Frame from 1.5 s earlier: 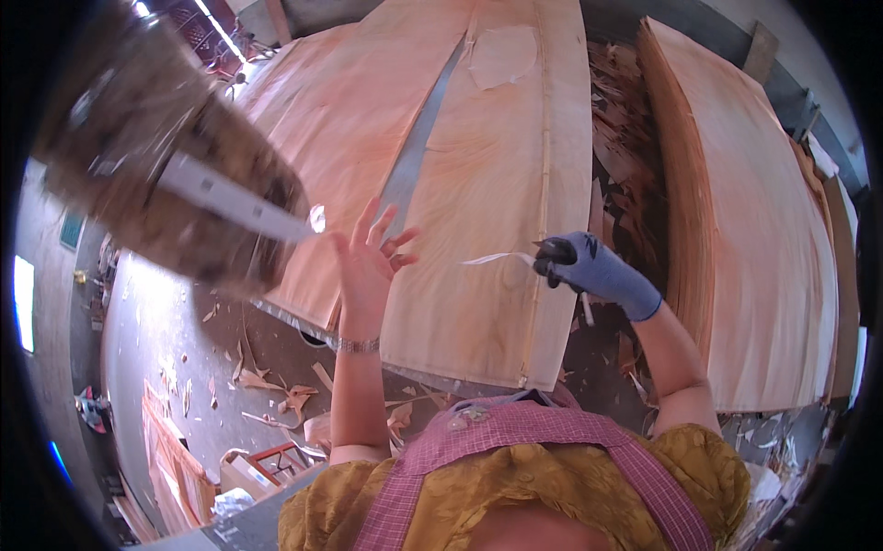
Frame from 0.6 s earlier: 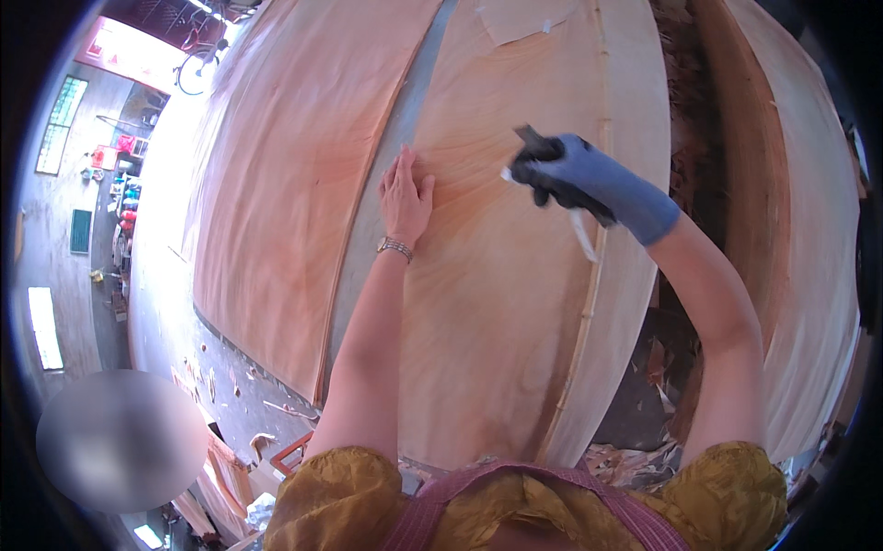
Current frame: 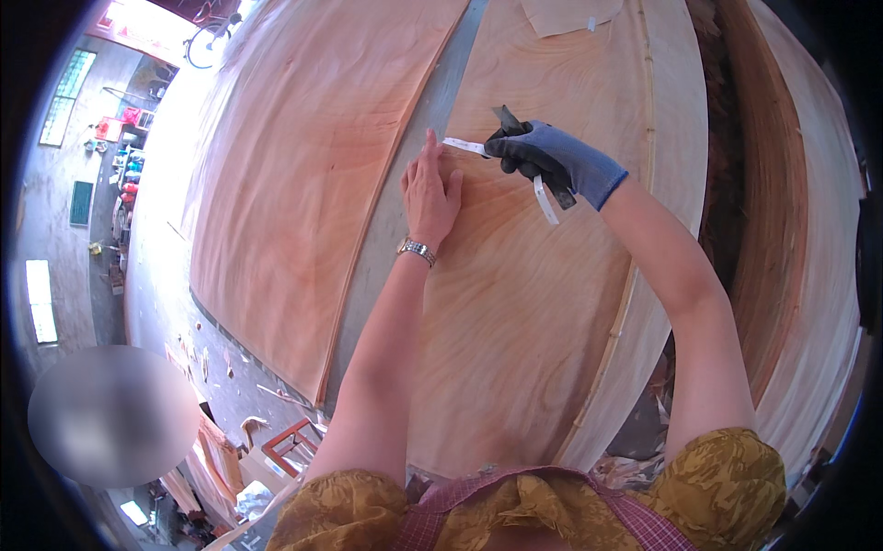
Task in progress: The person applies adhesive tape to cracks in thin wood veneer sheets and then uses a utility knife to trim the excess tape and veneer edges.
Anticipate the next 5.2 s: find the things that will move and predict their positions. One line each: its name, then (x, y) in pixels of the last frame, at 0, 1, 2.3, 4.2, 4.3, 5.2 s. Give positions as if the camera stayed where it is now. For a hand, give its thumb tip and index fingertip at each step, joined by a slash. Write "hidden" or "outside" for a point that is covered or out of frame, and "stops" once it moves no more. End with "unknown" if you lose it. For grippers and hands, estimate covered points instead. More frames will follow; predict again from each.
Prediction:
utility knife: (535, 156) (541, 158) (557, 147) (557, 466) (560, 466) (583, 488)
long bamboo stick: (646, 214) (646, 214) (646, 214) (627, 237) (627, 239) (657, 296)
patched wood veneer sheet: (545, 248) (545, 248) (545, 248) (545, 248) (545, 248) (668, 314)
white tape strip: (472, 147) (487, 162) (500, 161) (495, 158) (495, 158) hidden
left hand: (457, 176)/(429, 132) (452, 173)/(456, 145) (464, 167)/(446, 125) (440, 283)/(403, 255) (431, 308)/(390, 285) (627, 486)/(616, 462)
right hand: (489, 146)/(495, 156) (512, 165)/(524, 169) (540, 153)/(542, 156) (551, 465)/(567, 458) (556, 463)/(568, 459) (584, 491)/(590, 479)

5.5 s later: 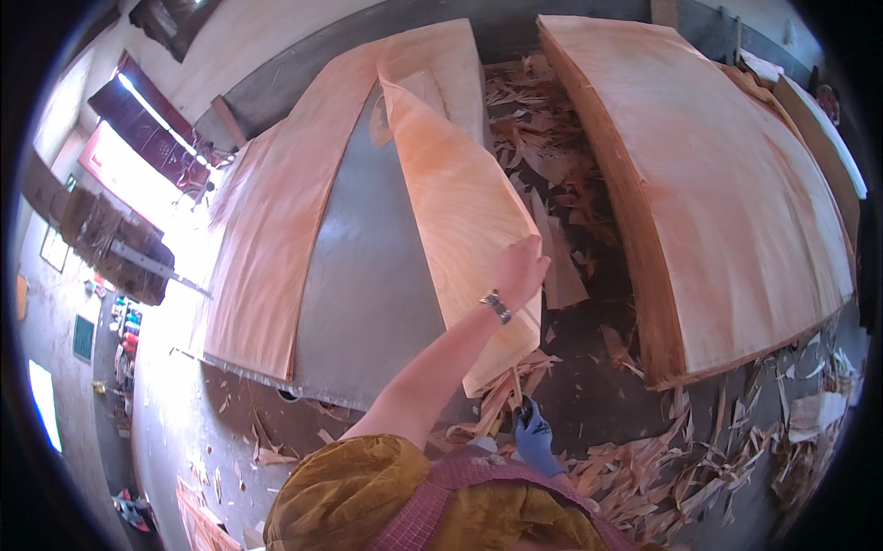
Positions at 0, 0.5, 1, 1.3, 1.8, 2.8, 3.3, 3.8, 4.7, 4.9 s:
utility knife: (524, 412) (511, 410) (503, 402) (508, 382) (689, 364) hidden (863, 269) (846, 282) (830, 306) (827, 302)
long bamboo stick: (517, 383) (511, 369) (504, 353) (500, 344) hidden hidden hidden hidden hidden hidden
patched wood veneer sheet: (462, 207) (507, 204) (501, 212) (491, 197) (568, 209) (757, 193) (772, 181) (761, 189) (748, 203) (741, 210)
left hand: (547, 258)/(537, 247) (607, 288)/(600, 279) (576, 275)/(573, 275) (498, 272)/(502, 269) (498, 307)/(498, 306) (630, 320)/(633, 326) (684, 294)/(684, 299) (690, 324)/(682, 318) (684, 331)/(681, 324) (686, 339)/(680, 333)
right hand: (520, 411)/(527, 400) (506, 403)/(527, 387) (496, 394)/(520, 393) (499, 376)/(514, 365) (677, 351)/(673, 362) (860, 288)/(856, 289) (860, 260)/(857, 261) (845, 278)/(842, 277) (826, 300)/(826, 297) (827, 298)/(826, 295)

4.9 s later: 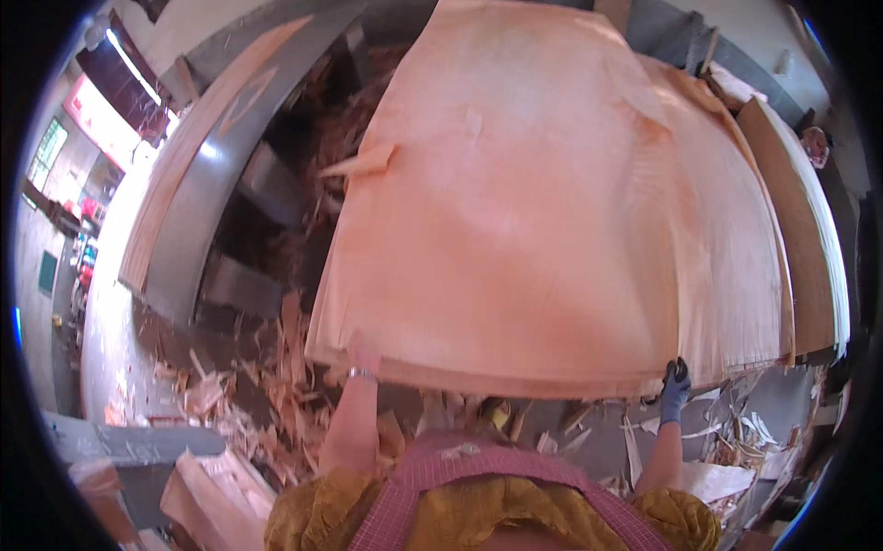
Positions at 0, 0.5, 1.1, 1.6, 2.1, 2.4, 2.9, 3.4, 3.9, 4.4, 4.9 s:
utility knife: (676, 371) (672, 382) (665, 391) (659, 397) (650, 416) hidden hidden hidden hidden hidden hidden
long bamboo stick: hidden hidden hidden hidden (657, 394) (665, 407) (715, 375) (726, 380) (692, 237) (610, 192) (611, 171)
patched wood veneer sheet: (510, 207) (506, 242) (497, 278) (514, 290) (550, 243) (494, 146) stops
small veneer scrap: (362, 163) (362, 163) (362, 163) (362, 163) (362, 163) (362, 163) (362, 163) (362, 163) (362, 163) (370, 169) (354, 185)
left hand: (358, 326)/(363, 320) (324, 327)/(326, 329) (326, 341)/(324, 344) (359, 343)/(344, 334) (501, 382)/(508, 348) (503, 378)/(508, 347) (504, 378)/(508, 350) (500, 371)/(504, 346) (504, 359)/(507, 339) (390, 182)/(390, 164) (345, 188)/(345, 185)
right hand: (674, 366)/(680, 361) (668, 374)/(676, 364) (661, 386)/(670, 376) (654, 389)/(663, 383) (650, 409)/(656, 413) (652, 447)/(654, 454) (681, 500)/(682, 507) (691, 502)/(692, 510) (656, 403)/(654, 410) (588, 354)/(584, 365) (598, 358)/(595, 373)

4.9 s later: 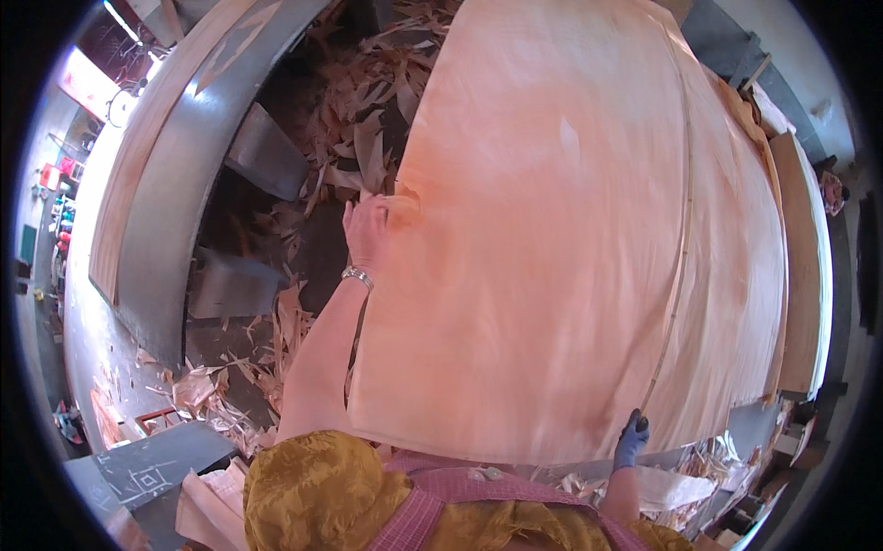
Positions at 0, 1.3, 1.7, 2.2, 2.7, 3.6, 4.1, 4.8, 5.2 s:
utility knife: hidden hidden (214, 311) (120, 298) (132, 262) (112, 247) (135, 274) (123, 325) (50, 291)
long bamboo stick: (687, 220) (526, 146) (187, 146) (83, 242) (81, 219) (86, 200) (86, 201) (95, 196) (95, 196)
plain wood veneer sheet: hidden (142, 156) (142, 156) (142, 156) (138, 180) (109, 197) stops
left hand: (381, 211)/(379, 206) (216, 481)/(225, 490) (162, 427)/(154, 426) (107, 316)/(116, 319) (99, 298)/(103, 305) (95, 264)/(96, 273) (97, 268)/(96, 278) (102, 268)/(102, 264) (94, 273)/(96, 269)
right hand: (638, 414)/(631, 425) (474, 305)/(471, 328) (201, 286)/(208, 294) (114, 298)/(123, 286) (128, 262)/(134, 251) (112, 249)/(113, 249) (132, 271)/(136, 277) (119, 315)/(124, 318) (45, 277)/(48, 275)

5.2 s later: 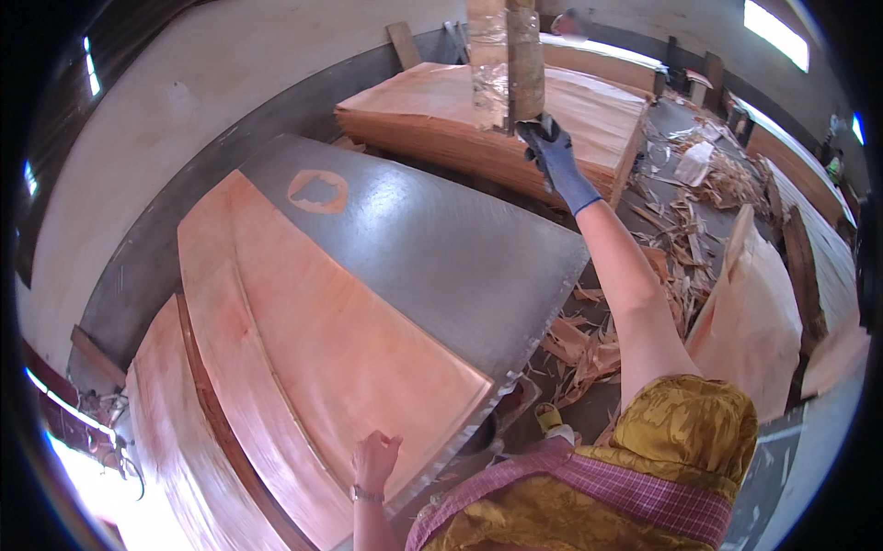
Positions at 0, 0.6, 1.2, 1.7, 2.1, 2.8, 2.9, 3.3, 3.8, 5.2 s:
utility knife: (541, 141) (553, 285) (588, 368) (570, 335) (545, 293) (529, 306) (514, 302) (477, 303) (405, 274) (379, 274)
long white tape strip: hidden (494, 186) (535, 335) (498, 323) (520, 270) (494, 313) (482, 307) (439, 305) (429, 301) (359, 279)
tape-wrapped tape dispenser: (505, 69) (456, 75) (474, 79) (492, 83) (510, 88) stops
left hand: (401, 438)/(388, 445) (550, 243)/(537, 244) (483, 275)/(497, 274) (427, 270)/(446, 258) (519, 252)/(530, 240) (437, 336)/(452, 338) (453, 331)/(470, 336) (415, 285)/(425, 291) (359, 294)/(365, 302) (339, 272)/(333, 276)
right hand: (523, 130)/(526, 128) (548, 289)/(546, 280) (590, 383)/(570, 365) (594, 369)/(576, 354) (533, 280)/(521, 267) (509, 311)/(504, 312) (499, 309)/(490, 300) (468, 306)/(447, 288) (389, 285)/(395, 293) (357, 275)/(362, 280)

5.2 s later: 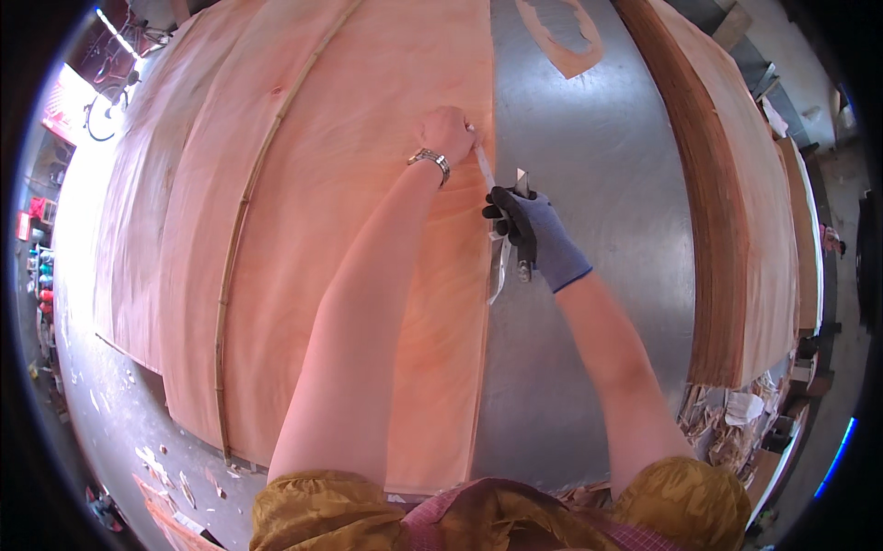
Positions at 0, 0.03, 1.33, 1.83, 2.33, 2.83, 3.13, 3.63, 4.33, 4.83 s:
utility knife: (523, 227) (523, 229) (529, 285) (399, 457) outside outside (434, 444) (407, 456) (109, 370) (218, 441)
long bamboo stick: (254, 179) (254, 179) (254, 179) (254, 179) (254, 179) (254, 179) (254, 179) (254, 225) hidden hidden
plain wood veneer sheet: (338, 193) (338, 193) (338, 193) (338, 193) (338, 193) (338, 193) (338, 193) (337, 218) (275, 214) (269, 215)
long white tape strip: (490, 186) (490, 186) (492, 252) (291, 399) outside outside (229, 509) (200, 499) (231, 505) (269, 512)
left hand: (476, 138)/(462, 133) (475, 137)/(462, 132) (484, 249)/(505, 244) (215, 359)/(254, 366) unknown
right hand: (496, 189)/(494, 200) (495, 191)/(493, 201) (509, 271)/(504, 267) (374, 438)/(365, 420) outside outside (422, 435)/(455, 432) (396, 455)/(415, 453) (106, 376)/(111, 362) (180, 407)/(197, 406)

